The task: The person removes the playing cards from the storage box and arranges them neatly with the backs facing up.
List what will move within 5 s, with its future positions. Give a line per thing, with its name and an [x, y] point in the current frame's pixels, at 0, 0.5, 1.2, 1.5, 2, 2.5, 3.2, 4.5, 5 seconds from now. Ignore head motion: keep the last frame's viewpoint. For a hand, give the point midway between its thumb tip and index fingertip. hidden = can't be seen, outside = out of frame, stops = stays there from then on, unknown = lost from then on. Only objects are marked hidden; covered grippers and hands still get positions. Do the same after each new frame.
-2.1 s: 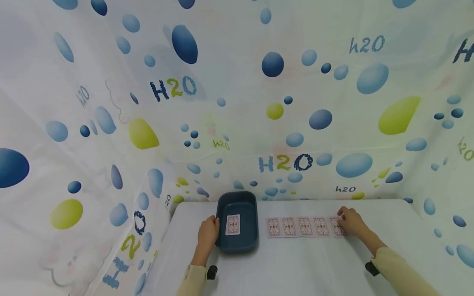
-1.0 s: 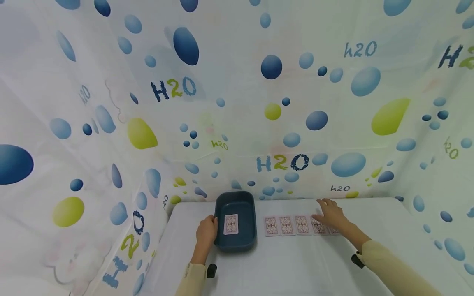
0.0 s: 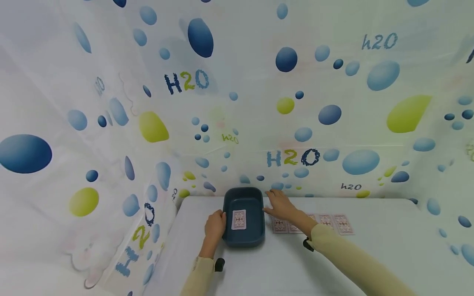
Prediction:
red-backed playing card: [238, 220] [238, 220] [237, 219] [238, 219] [239, 218] [240, 217] [260, 215] [295, 213] [310, 218]
right hand: [259, 201] [236, 208] [234, 217] [234, 214] [236, 211] [237, 210] [256, 208] [290, 206] [304, 210]

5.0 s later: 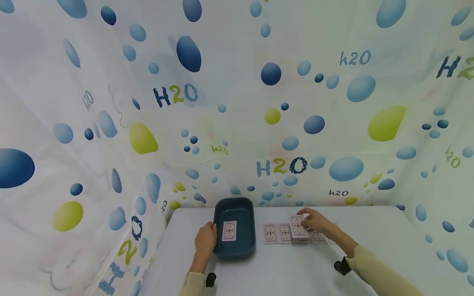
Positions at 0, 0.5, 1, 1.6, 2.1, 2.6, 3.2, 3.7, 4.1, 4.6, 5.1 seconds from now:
red-backed playing card: [299, 226] [317, 222] [336, 227] [352, 231] stops
right hand: [294, 218] [311, 215] [330, 220] [347, 223] [345, 223] [344, 220] [313, 215] [289, 213] [269, 212] [239, 214] [225, 222]

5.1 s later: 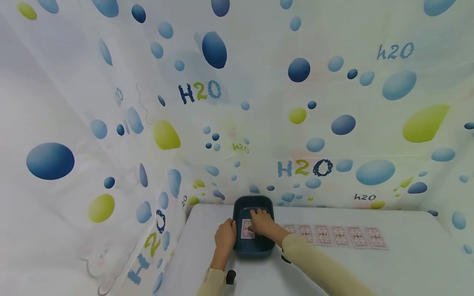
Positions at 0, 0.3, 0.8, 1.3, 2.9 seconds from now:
red-backed playing card: [247, 229] [247, 229] [247, 229] [246, 226] [338, 223]
right hand: [244, 220] [240, 223] [239, 225] [241, 218] [332, 216]

